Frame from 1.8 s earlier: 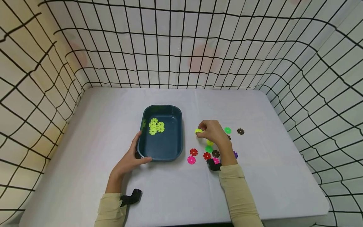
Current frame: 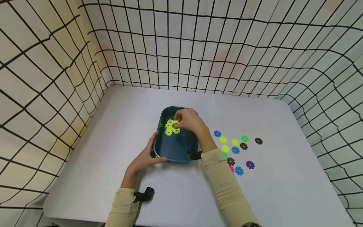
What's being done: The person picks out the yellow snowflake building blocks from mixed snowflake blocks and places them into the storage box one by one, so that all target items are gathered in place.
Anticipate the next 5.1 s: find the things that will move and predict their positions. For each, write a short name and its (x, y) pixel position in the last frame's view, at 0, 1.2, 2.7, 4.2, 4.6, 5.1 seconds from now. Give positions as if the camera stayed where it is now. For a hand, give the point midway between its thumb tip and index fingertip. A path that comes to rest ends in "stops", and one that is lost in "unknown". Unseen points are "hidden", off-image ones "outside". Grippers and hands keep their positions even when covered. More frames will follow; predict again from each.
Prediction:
yellow snowflake block: (175, 123) (174, 130) stops
right hand: (176, 123) (176, 130) (181, 122) (225, 138) stops

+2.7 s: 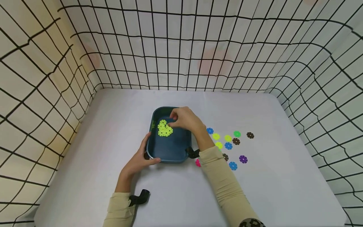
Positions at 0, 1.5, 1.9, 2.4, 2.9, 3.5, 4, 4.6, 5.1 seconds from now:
yellow snowflake block: (216, 136) (216, 136) (216, 136) (216, 136) (216, 136) (216, 136) (216, 136) (210, 130) (200, 123)
right hand: (172, 122) (216, 136) (216, 136) (217, 137) (218, 137) (218, 138) (217, 138) (211, 132) (201, 125)

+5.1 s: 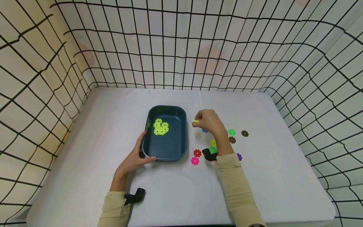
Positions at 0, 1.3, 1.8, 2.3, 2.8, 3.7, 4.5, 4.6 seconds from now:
yellow snowflake block: (196, 121) (167, 117) (163, 116) (163, 119) (162, 122) (165, 123) stops
right hand: (197, 123) (169, 118) (165, 117) (164, 120) (163, 120) (169, 115) (187, 122) (190, 123)

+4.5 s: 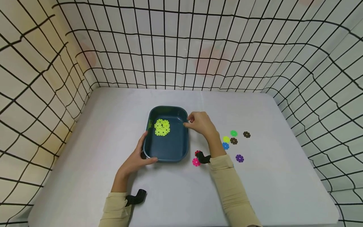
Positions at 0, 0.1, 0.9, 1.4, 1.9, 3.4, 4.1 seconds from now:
yellow snowflake block: (215, 145) (215, 145) (215, 145) (215, 143) (216, 144) (214, 141) (202, 131)
right hand: (189, 123) (191, 124) (213, 135) (215, 142) (218, 145) (216, 142) (204, 131)

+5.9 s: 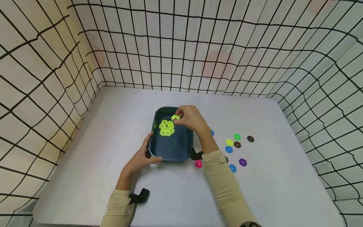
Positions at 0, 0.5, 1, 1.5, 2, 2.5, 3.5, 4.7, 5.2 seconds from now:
yellow snowflake block: (175, 118) (171, 117) (168, 120) (166, 123) (166, 124) (166, 126) hidden hidden hidden
right hand: (177, 119) (173, 118) (170, 120) (169, 122) (169, 123) (171, 119) (203, 123) (234, 143) (234, 143)

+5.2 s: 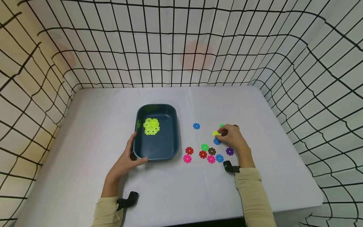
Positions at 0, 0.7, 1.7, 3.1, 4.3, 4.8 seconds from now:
yellow snowflake block: (216, 134) (209, 130) (183, 116) (149, 111) (149, 124) hidden
right hand: (219, 135) (213, 131) (186, 118) (154, 111) (154, 116) (168, 114)

